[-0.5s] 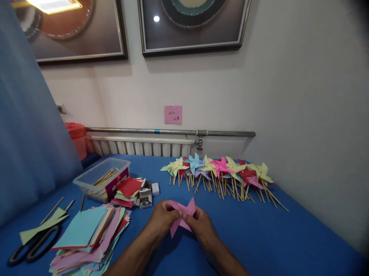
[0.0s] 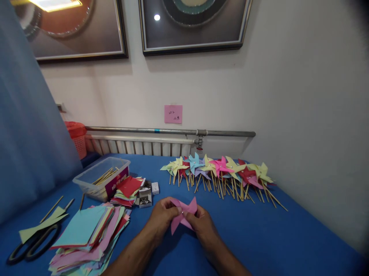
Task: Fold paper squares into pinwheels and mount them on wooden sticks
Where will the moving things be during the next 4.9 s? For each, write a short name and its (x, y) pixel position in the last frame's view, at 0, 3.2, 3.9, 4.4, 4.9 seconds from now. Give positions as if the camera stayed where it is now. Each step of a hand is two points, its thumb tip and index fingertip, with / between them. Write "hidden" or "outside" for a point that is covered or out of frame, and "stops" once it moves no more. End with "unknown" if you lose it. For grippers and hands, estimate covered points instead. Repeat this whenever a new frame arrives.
wooden stick: hidden (167, 203) (164, 204) (167, 204) (171, 211)
left hand: (185, 210)/(181, 208) (170, 203)/(169, 206) (168, 201)/(167, 203) (170, 204)/(168, 208) (174, 211)/(173, 217)

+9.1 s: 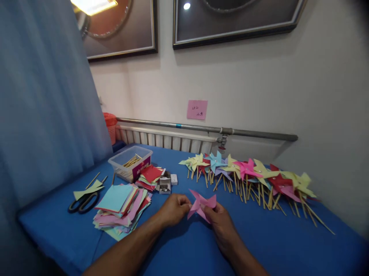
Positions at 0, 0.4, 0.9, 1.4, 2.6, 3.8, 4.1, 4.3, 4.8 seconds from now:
wooden stick: hidden hidden hidden hidden hidden (181, 184) (193, 200) hidden hidden
left hand: (190, 206)/(191, 211) (190, 205)/(192, 209) (190, 205)/(191, 209) (189, 205)/(189, 210) (187, 204)/(190, 209) (184, 184)/(180, 189) (196, 200)/(192, 205) (193, 203)/(192, 207) (193, 206)/(192, 211)

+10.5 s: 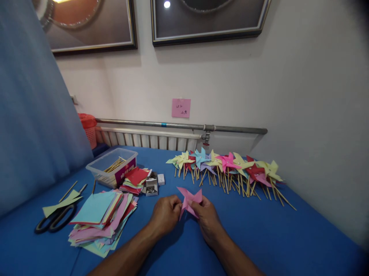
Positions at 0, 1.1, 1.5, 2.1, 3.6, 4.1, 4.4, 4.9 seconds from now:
pink paper pinwheel: (189, 202) (189, 201) (189, 201) (190, 201) hidden hidden (190, 195) (183, 185)
wooden stick: hidden hidden hidden hidden (183, 209) (182, 211) (179, 217) (180, 209)
left hand: (178, 204)/(179, 212) (178, 204)/(180, 212) (179, 204)/(180, 212) (179, 204)/(180, 212) (179, 212)/(181, 217) (180, 213)/(181, 217) (182, 210)/(180, 213) (181, 202)/(180, 203)

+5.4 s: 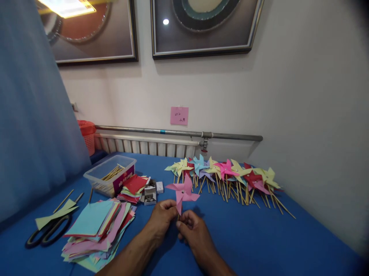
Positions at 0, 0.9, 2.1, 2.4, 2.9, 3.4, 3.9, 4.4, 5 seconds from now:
left hand: (180, 211)/(180, 213) (171, 197)/(168, 202) (171, 195)/(169, 197) (167, 191)/(164, 191) (180, 203)/(174, 209) (172, 195)/(168, 197) (173, 196)/(169, 201) (186, 209)/(179, 211) (177, 200)/(173, 205)

